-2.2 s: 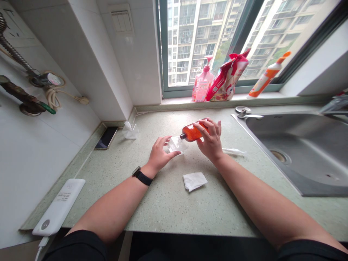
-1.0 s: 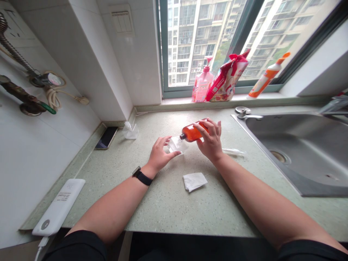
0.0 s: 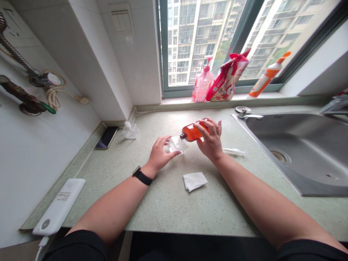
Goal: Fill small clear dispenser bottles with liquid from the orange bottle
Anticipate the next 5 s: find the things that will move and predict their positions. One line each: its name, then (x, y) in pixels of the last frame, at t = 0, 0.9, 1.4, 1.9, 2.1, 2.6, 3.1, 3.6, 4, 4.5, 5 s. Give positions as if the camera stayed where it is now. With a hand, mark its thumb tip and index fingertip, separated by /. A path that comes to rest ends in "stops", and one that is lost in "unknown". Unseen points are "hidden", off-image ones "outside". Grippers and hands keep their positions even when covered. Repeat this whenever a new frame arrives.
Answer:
orange refill bottle: (194, 131) (194, 131) (194, 131) (194, 131) (194, 131) (194, 131) (194, 131) (193, 132) (193, 131) (193, 132) (201, 125)
right hand: (200, 136)/(193, 124) (201, 136)/(194, 124) (201, 136)/(194, 124) (201, 136)/(194, 123) (201, 136)/(194, 123) (201, 136)/(193, 123) (200, 136)/(193, 124) (199, 137)/(193, 124) (198, 137)/(193, 124) (196, 137)/(194, 123) (193, 134)/(204, 121)

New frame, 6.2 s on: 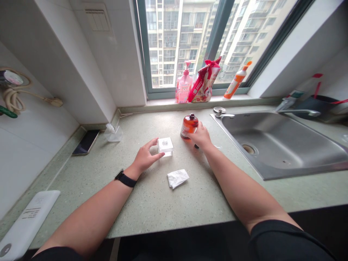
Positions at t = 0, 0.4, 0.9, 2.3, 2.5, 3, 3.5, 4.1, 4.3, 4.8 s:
folded white tissue: (178, 178) (178, 178) (178, 178) (178, 178) (178, 178) (178, 178) (178, 178) (177, 179) (177, 155) (182, 137)
right hand: (183, 132)/(192, 124) (221, 107)/(218, 101) (189, 136)/(188, 139) (216, 152)/(212, 149) (212, 148)/(211, 145) (214, 150)/(212, 147) (191, 150)/(188, 148) (178, 171)/(175, 173) (179, 153)/(180, 153) (182, 140)/(181, 139)

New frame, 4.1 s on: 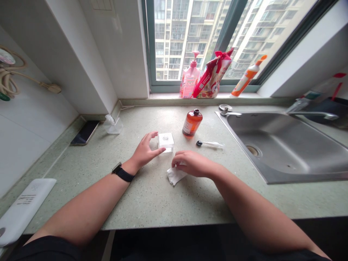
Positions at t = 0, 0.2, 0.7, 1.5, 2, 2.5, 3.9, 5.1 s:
white pump head with tube: (214, 145) (214, 145) (214, 145) (214, 145) (214, 145) (214, 145) hidden (179, 120)
folded white tissue: (176, 175) (177, 152) (184, 133) (174, 143) (173, 141) (177, 142) (178, 170) (178, 170)
left hand: (165, 149)/(158, 134) (164, 149)/(159, 135) (168, 153)/(163, 137) (169, 156)/(167, 139) (169, 157)/(167, 140) (168, 156)/(163, 139) (164, 148)/(159, 136) (163, 149)/(160, 136)
right hand: (177, 167)/(174, 170) (180, 149)/(181, 150) (184, 136)/(183, 135) (174, 147)/(168, 145) (174, 147)/(169, 146) (176, 145)/(173, 145) (198, 142)/(195, 141) (182, 126)/(183, 123)

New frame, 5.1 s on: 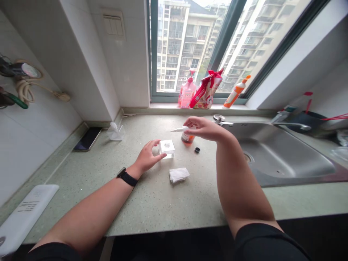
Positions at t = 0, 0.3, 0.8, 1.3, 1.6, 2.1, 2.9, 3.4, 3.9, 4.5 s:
white pump head with tube: (183, 129) (181, 129) (178, 137) (171, 139) stops
right hand: (184, 134)/(184, 131) (181, 133)/(181, 130) (181, 140)/(177, 137) (170, 144)/(169, 142) (170, 147)/(168, 145) (169, 147)/(166, 145) (167, 146)/(164, 140) (166, 145)/(166, 142) (168, 146)/(166, 143) (175, 145)/(170, 144)

